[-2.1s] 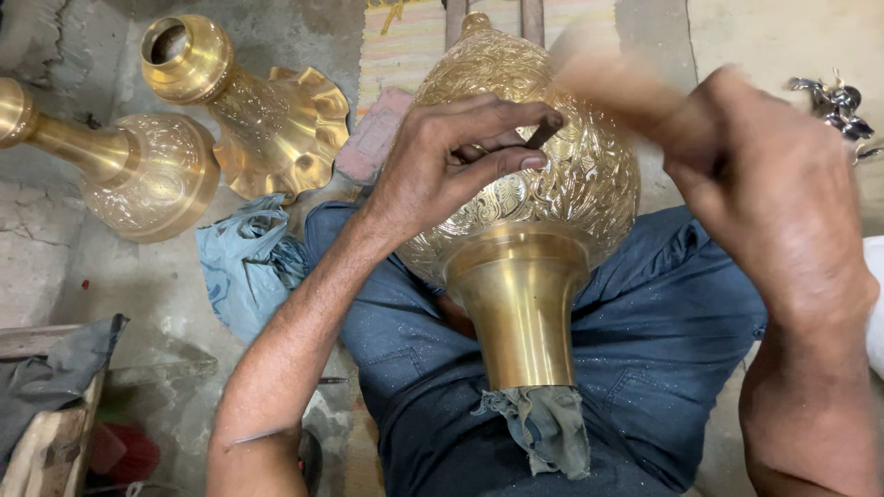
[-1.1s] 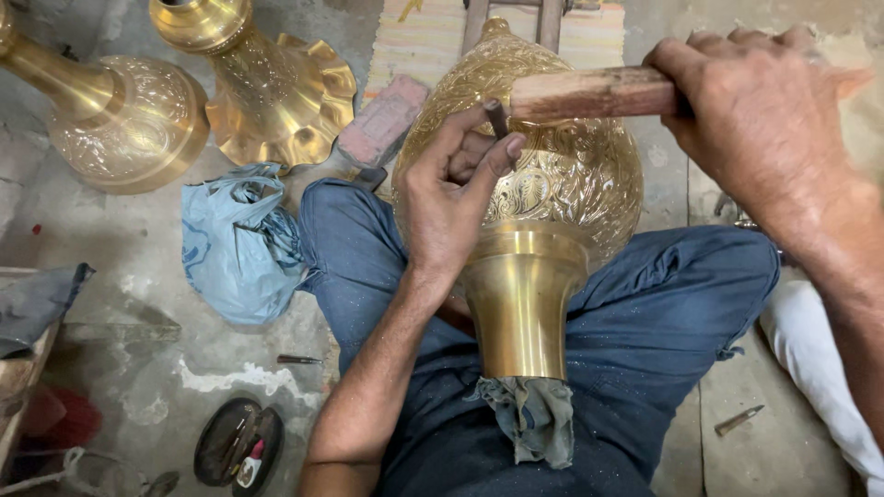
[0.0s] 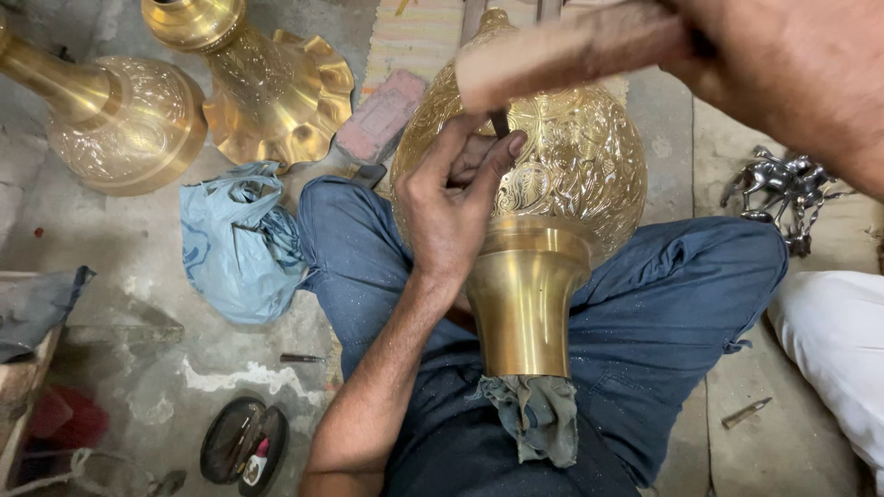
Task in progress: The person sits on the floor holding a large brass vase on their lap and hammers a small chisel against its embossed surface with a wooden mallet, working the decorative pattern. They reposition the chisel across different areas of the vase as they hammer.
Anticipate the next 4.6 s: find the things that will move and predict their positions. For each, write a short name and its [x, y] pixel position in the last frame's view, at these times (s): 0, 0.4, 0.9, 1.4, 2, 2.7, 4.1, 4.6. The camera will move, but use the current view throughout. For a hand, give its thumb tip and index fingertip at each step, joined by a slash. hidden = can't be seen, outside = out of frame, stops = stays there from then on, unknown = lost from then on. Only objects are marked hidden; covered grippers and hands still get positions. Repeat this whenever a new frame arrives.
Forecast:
wooden mallet stick: [608, 46] [620, 52] [618, 61] [613, 65] [609, 62] [609, 75] [608, 71] [707, 68]
small metal chisel: [500, 126] [503, 128] [504, 135] [503, 136] [505, 140] [507, 148] [504, 153] [502, 155]
left hand: [516, 142]/[497, 114] [517, 147]/[496, 112] [516, 150]/[497, 118] [517, 156]/[495, 120] [516, 164]/[495, 126] [516, 171]/[498, 133] [514, 177]/[494, 146] [512, 178]/[489, 140]
right hand: [663, 57]/[663, 16] [680, 64]/[689, 34] [674, 68]/[676, 30] [669, 82]/[663, 43] [647, 91]/[662, 56] [664, 104]/[673, 71] [653, 108]/[664, 76] [656, 99]/[667, 90]

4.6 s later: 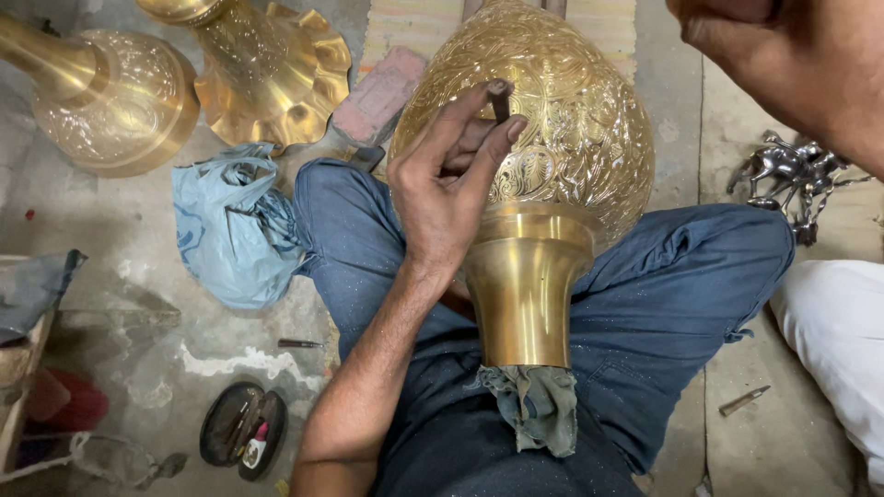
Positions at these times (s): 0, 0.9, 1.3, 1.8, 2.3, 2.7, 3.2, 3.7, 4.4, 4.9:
wooden mallet stick: [725, 7] [623, 45] [628, 22] [705, 20] [688, 23] [616, 68] [571, 85] [577, 63] [587, 78] [622, 31]
small metal chisel: [500, 105] [502, 115] [495, 113] [506, 120] [503, 125] [499, 139] [493, 160] [488, 153] stops
left hand: [511, 130]/[487, 88] [512, 133]/[491, 93] [510, 138]/[484, 96] [516, 139]/[495, 101] [513, 145]/[492, 107] [505, 150]/[484, 129] [500, 165]/[476, 150] [501, 161]/[480, 146] [503, 163]/[478, 138] [502, 163]/[480, 147]
right hand: [667, 45]/[680, 34] [677, 57]/[687, 27] [684, 50]/[697, 31] [666, 62]/[673, 32] [661, 70]/[667, 28] [672, 60]/[675, 20] [628, 71]/[632, 45] [635, 33]/[643, 33] [654, 69]/[667, 38] [652, 59]/[661, 36]

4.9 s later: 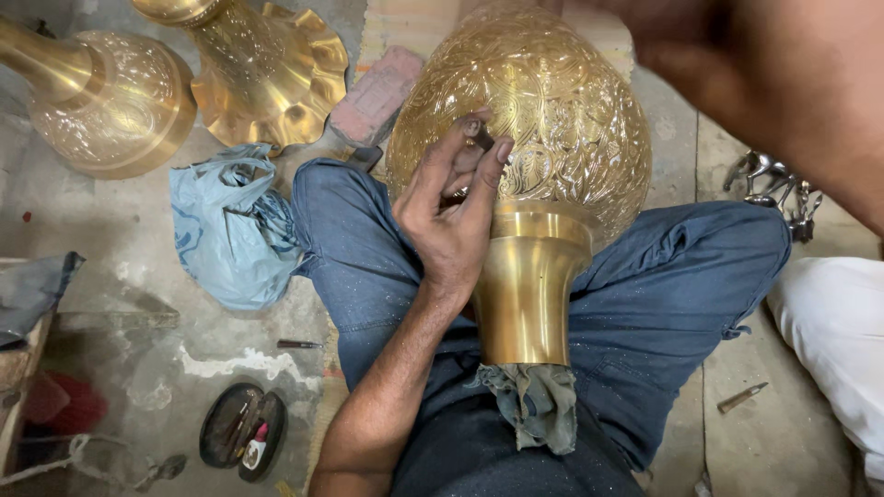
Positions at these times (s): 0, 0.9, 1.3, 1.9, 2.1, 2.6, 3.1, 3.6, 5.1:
wooden mallet stick: [622, 11] [583, 87] [584, 78] [586, 63] [586, 54] [557, 35] [564, 74] [566, 72] [538, 56]
small metal chisel: [483, 139] [488, 157] [482, 154] [483, 140] [458, 136] [469, 142] stops
left hand: [499, 150]/[477, 133] [497, 156]/[476, 127] [497, 157]/[478, 128] [495, 158]/[478, 133] [487, 154]/[467, 130] [488, 159]/[461, 131] stops
right hand: [652, 40]/[661, 15] [643, 65]/[643, 36] unknown

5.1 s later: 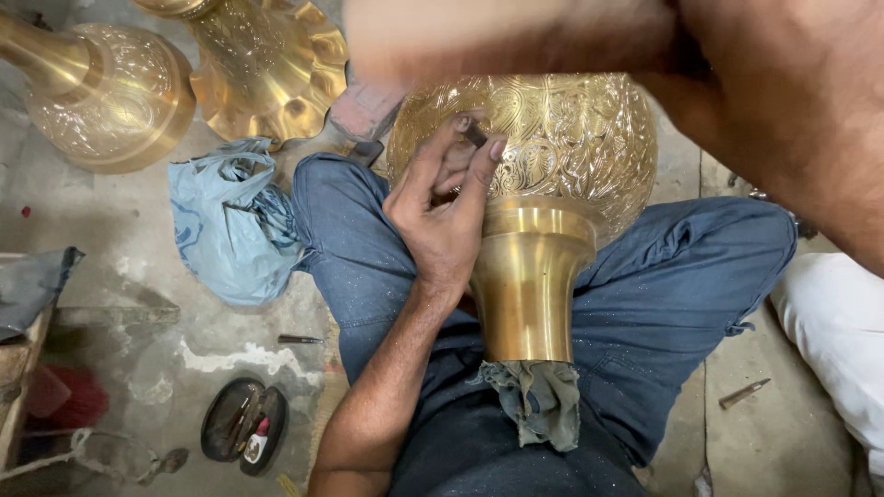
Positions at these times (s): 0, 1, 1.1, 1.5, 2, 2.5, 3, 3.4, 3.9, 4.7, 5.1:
wooden mallet stick: [552, 34] [575, 72] [577, 75] [567, 76] [587, 105] [638, 129] [662, 136] [711, 135] [795, 124] [785, 144] [665, 142]
small metal chisel: [475, 135] [475, 137] [480, 146] [478, 146] [512, 151] [548, 156] [532, 146] [540, 154] [544, 151] stops
left hand: [492, 149]/[466, 121] [490, 154]/[468, 124] [489, 153]/[468, 122] [490, 157]/[474, 133] [490, 161]/[478, 141] [530, 172]/[543, 133] [523, 171]/[535, 130] [525, 176]/[538, 133] [527, 171]/[542, 128] [531, 167]/[549, 121] [534, 166]/[555, 115]

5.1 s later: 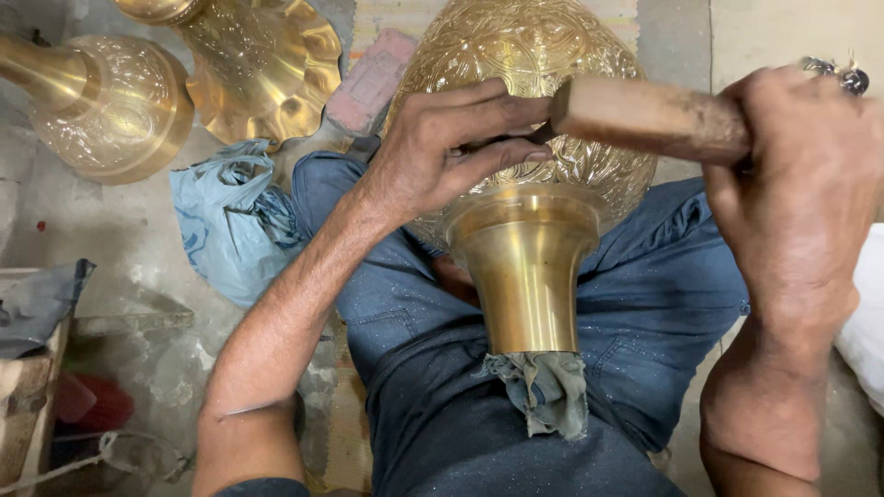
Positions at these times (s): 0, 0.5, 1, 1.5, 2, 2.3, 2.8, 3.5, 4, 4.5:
wooden mallet stick: [670, 121] [665, 135] [663, 134] [711, 132] [734, 121] [665, 148] [642, 137] [623, 91] stops
small metal chisel: [543, 134] [541, 135] [541, 136] [553, 131] [555, 133] [548, 137] [450, 127] [495, 155] [479, 168] [479, 170]
left hand: [531, 156]/[550, 102] [534, 156]/[552, 104] [536, 155]/[556, 102] [536, 158]/[559, 108] [535, 158]/[560, 107] [539, 159]/[564, 110] [468, 140]/[450, 100] [508, 166]/[491, 134] stops
right hand: [708, 149]/[729, 129] [699, 165]/[731, 139] [696, 155]/[723, 135] [713, 156]/[747, 153] [685, 164]/[729, 150] [694, 150]/[729, 149] [667, 172]/[692, 149] [697, 111]/[694, 75] [684, 101]/[679, 45] [702, 89]/[689, 53]

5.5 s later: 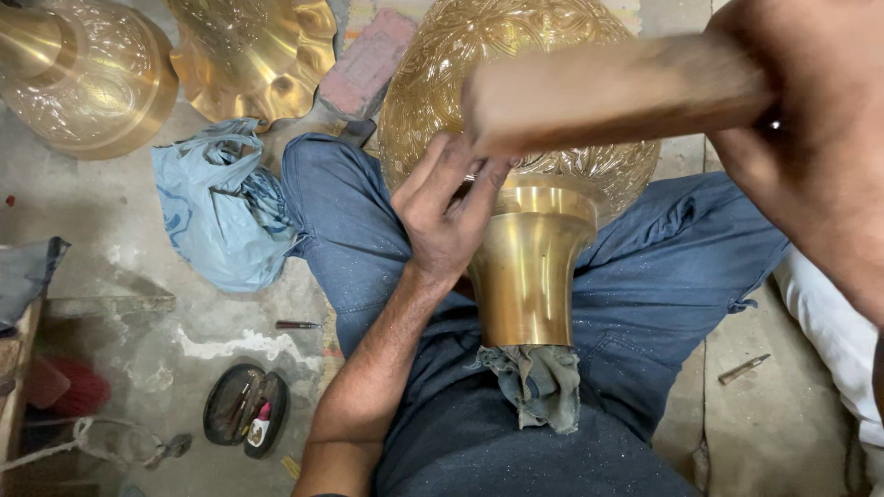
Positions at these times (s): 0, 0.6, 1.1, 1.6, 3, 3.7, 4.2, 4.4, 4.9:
wooden mallet stick: [642, 92] [680, 53] [671, 56] [658, 80] [621, 109] [622, 106] [602, 134] [610, 109] [611, 99]
small metal chisel: [481, 163] [498, 144] [494, 145] [490, 142] hidden [470, 170] stops
left hand: [508, 156]/[489, 121] [506, 156]/[488, 127] [501, 158]/[479, 124] [497, 157]/[475, 123] [496, 156]/[476, 128] [501, 159]/[472, 124] [495, 169]/[463, 137] [489, 161]/[466, 132] [495, 155]/[470, 127]
right hand: [696, 95]/[700, 42] [727, 93]/[712, 52] [720, 104]/[708, 55] [733, 109]/[726, 84] [739, 98]/[723, 71] [728, 90]/[723, 70] [714, 132]/[704, 86] [712, 100]/[710, 70] [726, 90]/[704, 64]

